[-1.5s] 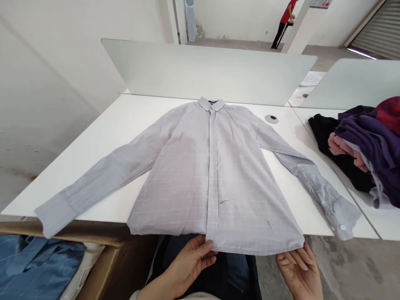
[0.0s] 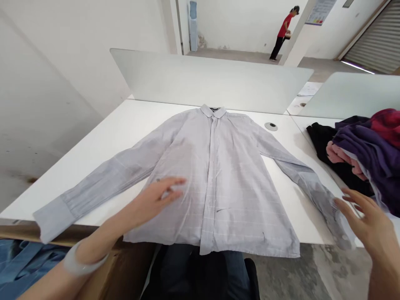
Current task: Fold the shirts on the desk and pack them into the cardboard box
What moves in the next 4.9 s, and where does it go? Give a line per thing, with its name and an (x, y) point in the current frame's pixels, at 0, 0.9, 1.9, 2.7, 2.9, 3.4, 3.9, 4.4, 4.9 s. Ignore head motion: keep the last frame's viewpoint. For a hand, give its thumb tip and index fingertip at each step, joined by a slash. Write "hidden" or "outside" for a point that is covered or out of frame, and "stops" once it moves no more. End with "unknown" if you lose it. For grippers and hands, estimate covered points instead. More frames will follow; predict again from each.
light grey long-sleeved shirt: (211, 179) (212, 173) hidden (211, 171) (209, 175) (209, 175) (212, 175) (213, 176) (213, 169)
left hand: (181, 192)/(187, 184) (228, 155)/(229, 147) (259, 144)/(256, 138) unknown
right hand: (339, 203)/(340, 193) (351, 185)/(352, 180) unknown

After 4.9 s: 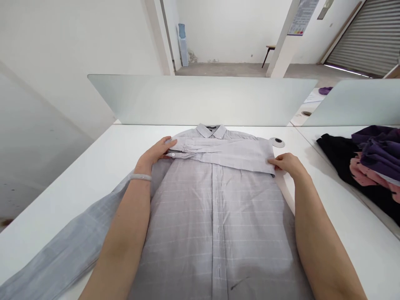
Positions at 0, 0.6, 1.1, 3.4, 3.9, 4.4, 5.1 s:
right hand: (270, 161)/(275, 167) (272, 153)/(273, 145) (257, 158)/(257, 160) (259, 150)/(257, 152) unknown

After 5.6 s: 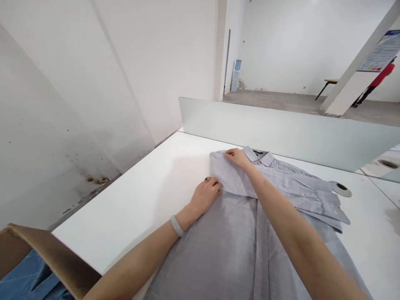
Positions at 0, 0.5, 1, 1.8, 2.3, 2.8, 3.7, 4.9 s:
light grey long-sleeved shirt: (261, 225) (257, 227) (262, 234) (258, 229) (260, 231) (261, 229) (261, 240) hidden
left hand: (220, 192)/(222, 188) (217, 190)/(220, 192) (235, 198)/(239, 194) (239, 199)/(244, 193) (239, 199)/(243, 193) (239, 199)/(241, 193) (338, 227)/(343, 236) (159, 278)/(163, 255)
right hand: (225, 155)/(224, 157) (216, 152)/(217, 155) (313, 177)/(314, 182) (326, 199)/(332, 185) (331, 214)/(324, 212) (342, 236)/(333, 227) outside unknown

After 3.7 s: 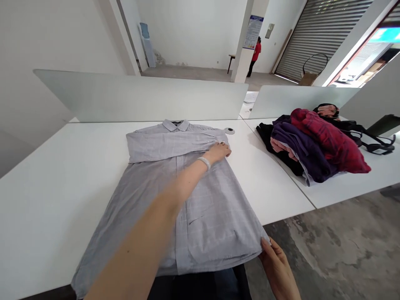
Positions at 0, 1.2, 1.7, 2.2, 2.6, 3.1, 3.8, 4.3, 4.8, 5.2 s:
light grey long-sleeved shirt: (181, 183) hidden (174, 200) (179, 191) (180, 191) (180, 192) (183, 160) (187, 150) (188, 151) (184, 148)
left hand: (222, 153)/(227, 157) (73, 255)/(80, 242) outside/(66, 296) (73, 298)/(77, 276) outside outside (91, 137)/(92, 145) (141, 123)/(138, 127) (143, 128)/(138, 129) (128, 152)/(126, 150)

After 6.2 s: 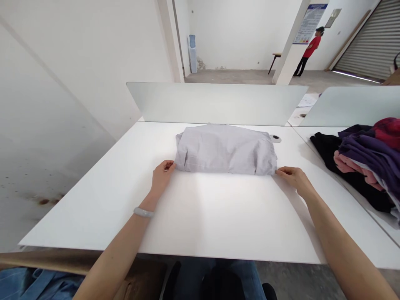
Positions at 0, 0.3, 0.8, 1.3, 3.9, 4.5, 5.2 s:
light grey long-sleeved shirt: (226, 150) (226, 150) (226, 152) (230, 156) (229, 163) stops
left hand: (175, 165)/(175, 165) (175, 165)/(175, 165) (167, 165)/(168, 165) (169, 165)/(171, 167) (166, 182)/(161, 188) (167, 182)/(164, 189) (177, 154)/(178, 158)
right hand: (276, 171)/(277, 175) (276, 169)/(276, 173) (288, 174)/(285, 176) (291, 175)/(288, 176) (292, 175)/(297, 182) (289, 172)/(289, 176) (288, 172)/(287, 174)

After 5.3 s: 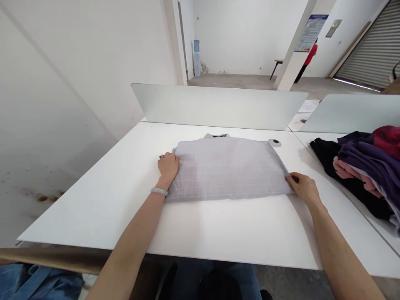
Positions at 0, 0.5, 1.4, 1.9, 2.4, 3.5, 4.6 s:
light grey long-sleeved shirt: (227, 168) (227, 169) (229, 173) (227, 178) (226, 178) hidden (188, 182)
left hand: (177, 156)/(177, 159) (179, 157)/(177, 157) (191, 167)/(187, 160) (202, 168)/(199, 159) (230, 167)/(226, 159) (244, 234)/(233, 203) (238, 246)/(227, 214)
right hand: (287, 177)/(286, 179) (288, 174)/(287, 174) (280, 175)/(282, 175) (279, 174)/(277, 174) (282, 171)/(280, 171) unknown

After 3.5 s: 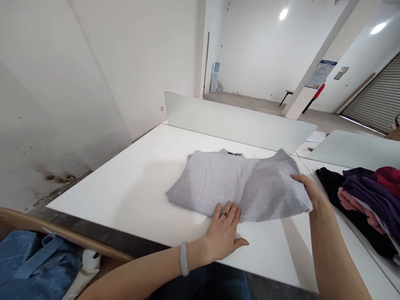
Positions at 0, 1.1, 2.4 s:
left hand: (252, 241)/(241, 211) (244, 253)/(235, 221) (176, 203)/(183, 195)

